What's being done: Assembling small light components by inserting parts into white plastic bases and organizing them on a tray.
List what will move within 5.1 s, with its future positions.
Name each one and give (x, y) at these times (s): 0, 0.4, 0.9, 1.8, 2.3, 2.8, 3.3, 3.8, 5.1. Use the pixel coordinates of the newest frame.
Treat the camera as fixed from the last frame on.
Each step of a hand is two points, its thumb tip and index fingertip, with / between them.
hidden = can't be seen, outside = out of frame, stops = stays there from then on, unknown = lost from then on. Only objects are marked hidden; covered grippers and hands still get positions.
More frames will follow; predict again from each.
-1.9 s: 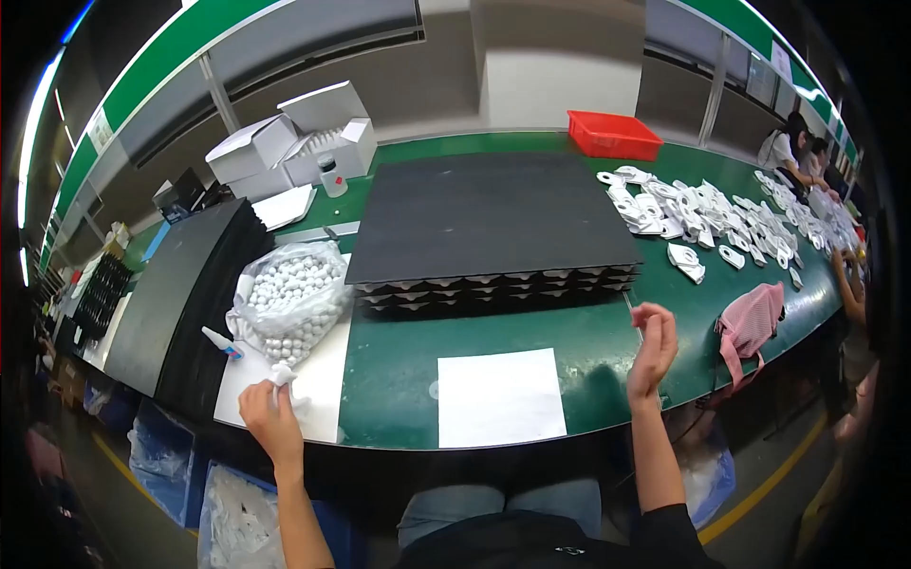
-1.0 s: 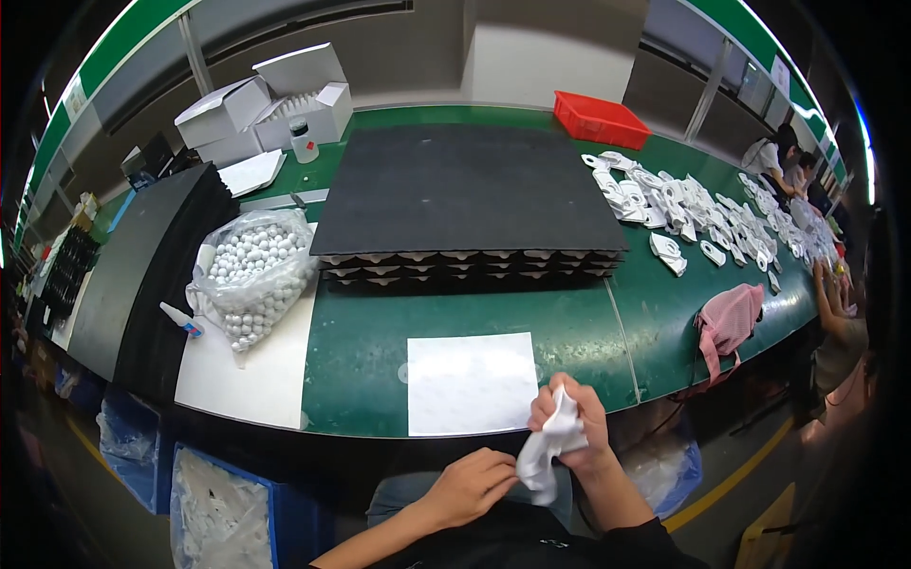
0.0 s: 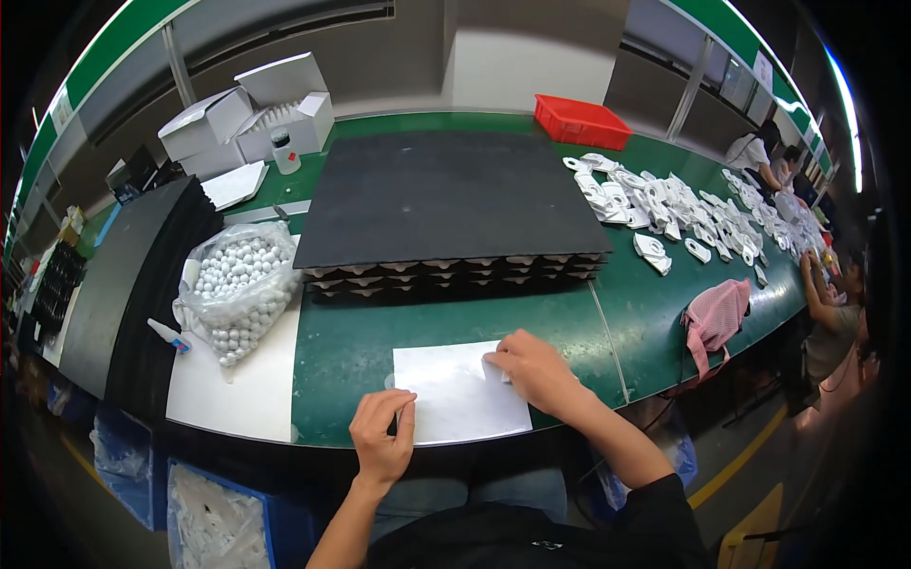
white wiping cloth: (498, 370) (516, 441) (244, 360) hidden hidden hidden hidden hidden (242, 372)
pile of white plastic bases: (629, 199) (629, 199) (629, 199) (629, 199) (625, 196) (636, 223) (622, 236) (625, 245) (653, 241)
clear bag of white balls: (238, 290) (238, 290) (238, 290) (238, 290) (238, 290) (238, 290) (238, 290) (238, 290) (218, 295)
left hand: (410, 405)/(412, 400) (469, 448)/(441, 389) (250, 395)/(239, 370) (284, 384)/(249, 359) unknown
right hand: (511, 368)/(495, 361) (506, 435)/(506, 415) (580, 302)/(600, 262) (638, 221)/(665, 203) (636, 172)/(655, 169) (636, 222)/(630, 211) (571, 165)/(591, 156) (592, 205)/(595, 197) (588, 348)/(595, 324)

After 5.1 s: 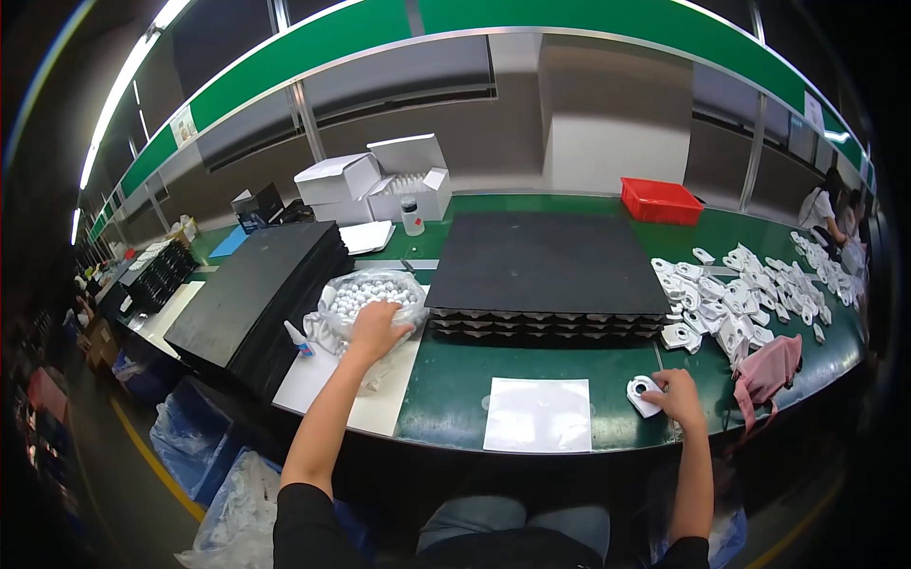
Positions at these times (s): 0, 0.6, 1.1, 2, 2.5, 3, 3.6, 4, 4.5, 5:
handful of small white balls: hidden hidden hidden (346, 278) (441, 321) (526, 360) (520, 362) (526, 356) (536, 369) (541, 373)
white plastic base: (643, 395) (658, 369) (658, 369) (656, 367) (654, 362) (560, 390) (557, 391) (558, 392) (596, 364) (593, 363)
left hand: (401, 317)/(396, 306) (374, 336)/(373, 337) (390, 299)/(379, 283) (343, 260)/(350, 267) (436, 306)/(448, 308) (539, 340)/(550, 339) (531, 340)/(542, 336) (538, 351)/(542, 338) (554, 366)/(560, 357) (560, 380)/(560, 372)
right hand: (650, 397)/(657, 378) (669, 367)/(671, 361) (668, 368)/(671, 362) (668, 367)/(671, 362) (663, 372)/(666, 365) (573, 396)/(573, 390) (572, 398)/(571, 392) (572, 399)/(571, 389) (599, 376)/(594, 367) (598, 373)/(593, 366)

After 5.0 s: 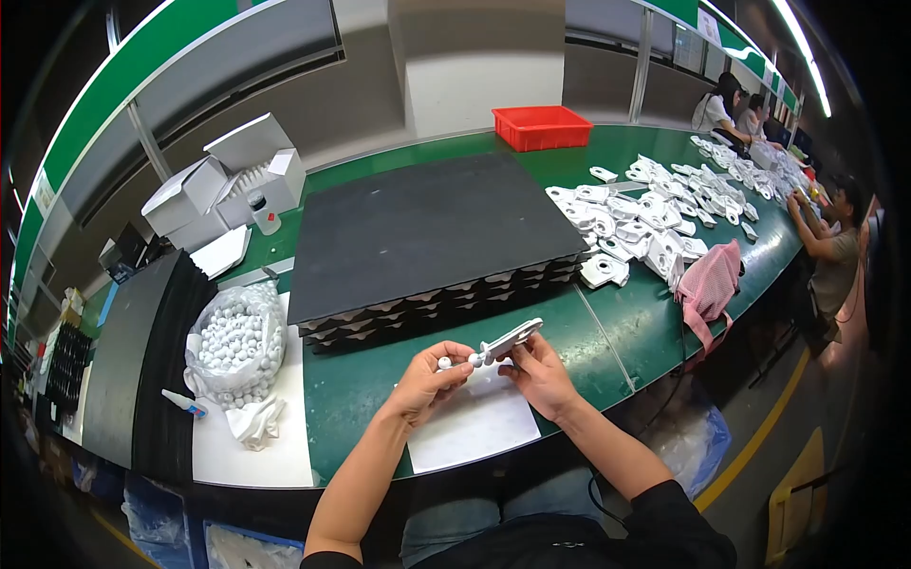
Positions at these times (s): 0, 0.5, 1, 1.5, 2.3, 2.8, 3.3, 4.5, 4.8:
handful of small white balls: (448, 364) (447, 368) (416, 357) (422, 348) (418, 354) (424, 353) (431, 358) (426, 355) (430, 351)
white plastic base: (510, 341) (508, 349) (412, 292) (331, 253) (312, 256) stops
white plastic base: hidden hidden hidden hidden hidden (606, 305) (608, 318) (468, 394) (493, 365)
left hand: (474, 367)/(471, 356) (472, 361)/(469, 367) (400, 324)/(426, 344) (410, 329)/(431, 319) (402, 320)/(424, 331) (426, 335)/(431, 322) (437, 337)/(443, 324) (434, 336)/(441, 323) (447, 347)/(446, 333)
right hand: (518, 344)/(510, 337) (516, 349)/(512, 341) (441, 294)/(436, 285) (341, 241)/(346, 240) (551, 205)/(547, 197) (617, 311)/(617, 308) (611, 327)/(624, 308) (492, 391)/(488, 380) (499, 375)/(493, 362)

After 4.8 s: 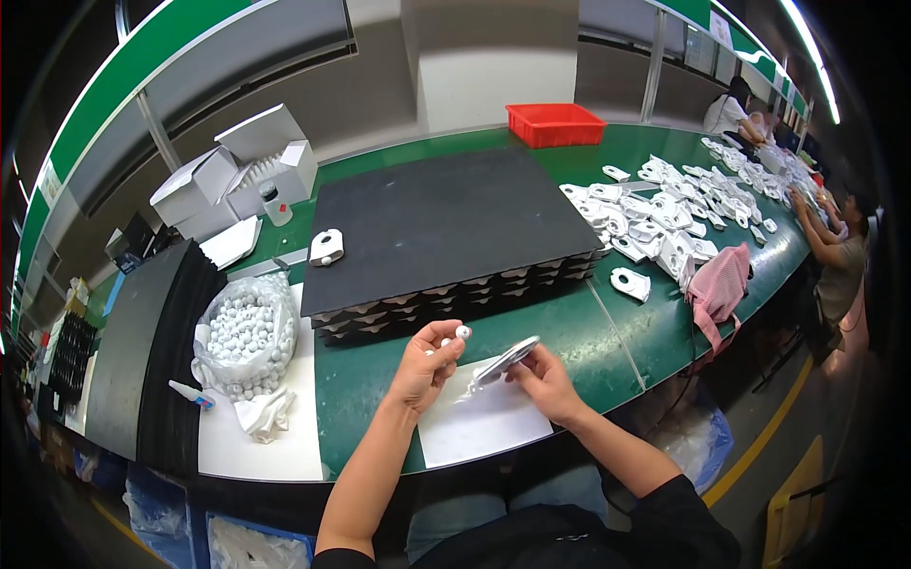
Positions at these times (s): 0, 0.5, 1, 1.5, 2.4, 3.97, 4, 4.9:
handful of small white balls: (444, 344) (458, 358) (451, 359) (429, 353) (426, 353) (440, 346) (440, 345) (456, 360)
white plastic base: (507, 360) (522, 341) (494, 327) (379, 240) (356, 238) stops
white plastic base: (631, 284) (631, 284) (631, 284) (631, 284) (631, 284) (490, 375) (490, 376) (524, 340)
left hand: (461, 341)/(460, 327) (490, 368)/(483, 352) (485, 368)/(468, 358) (441, 326)/(444, 325) (440, 346)/(443, 315) (451, 335)/(453, 321) (451, 334)/(453, 320) (490, 365)/(488, 351)
right hand: (512, 370)/(506, 357) (523, 348)/(516, 340) (504, 341)/(497, 332) (394, 235)/(398, 221) (590, 225)/(592, 220) (509, 378)/(505, 370) (509, 379)/(506, 370) (528, 346)/(518, 337)

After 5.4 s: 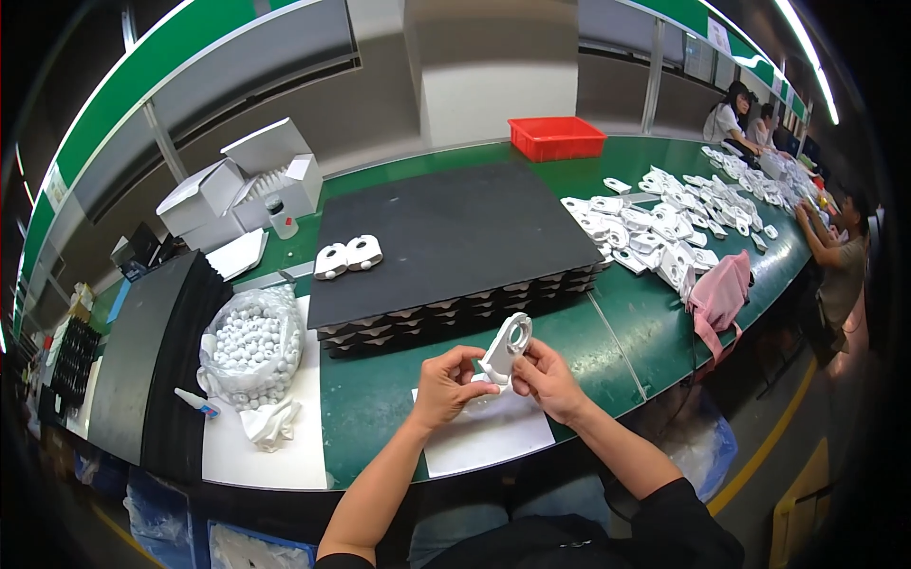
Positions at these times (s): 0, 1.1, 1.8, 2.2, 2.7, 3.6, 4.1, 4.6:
handful of small white balls: (455, 376) (430, 373) (436, 351) (437, 348) (441, 349) (447, 349) (458, 364) (456, 376)
white plastic base: (505, 349) (394, 243) stops
white plastic base: hidden hidden (679, 283) (580, 347) (556, 363) (488, 392) (526, 351) (522, 352)
left hand: (499, 386)/(487, 360) (437, 338)/(444, 330) (434, 332)/(446, 331) (436, 337)/(445, 336) (443, 342)/(447, 332) (449, 344)/(452, 330) (480, 368)/(474, 351) (491, 381)/(488, 364)
right hand: (515, 358)/(506, 353) (470, 218)/(468, 211) (683, 287)/(682, 278) (591, 360)/(590, 347) (570, 364)/(562, 344) (509, 393)/(507, 383) (525, 362)/(519, 351) (525, 361)/(516, 350)

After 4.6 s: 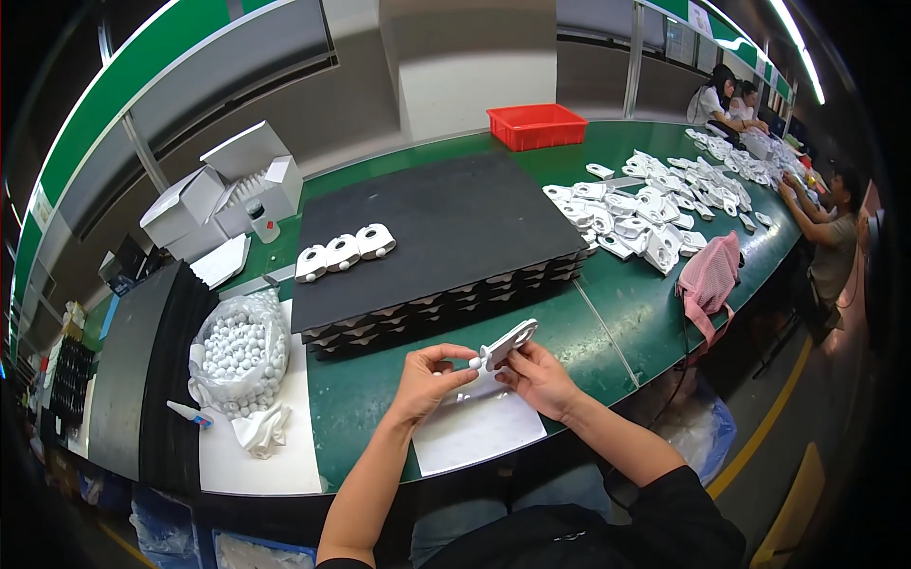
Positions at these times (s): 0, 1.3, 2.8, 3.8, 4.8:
handful of small white balls: (443, 371) (418, 362) (423, 354) (429, 356) (454, 368)
white plastic base: (507, 346) (411, 226) stops
white plastic base: hidden hidden (528, 352) (470, 396) (513, 346)
left hand: (479, 375)/(475, 357) (431, 353)/(423, 325) (420, 331)/(433, 330) (435, 338)/(442, 324) (478, 373)/(474, 357)
right hand: (513, 353)/(503, 342) (424, 216)/(431, 215) (550, 356)/(547, 345) (493, 394)/(489, 382) (516, 353)/(510, 341)

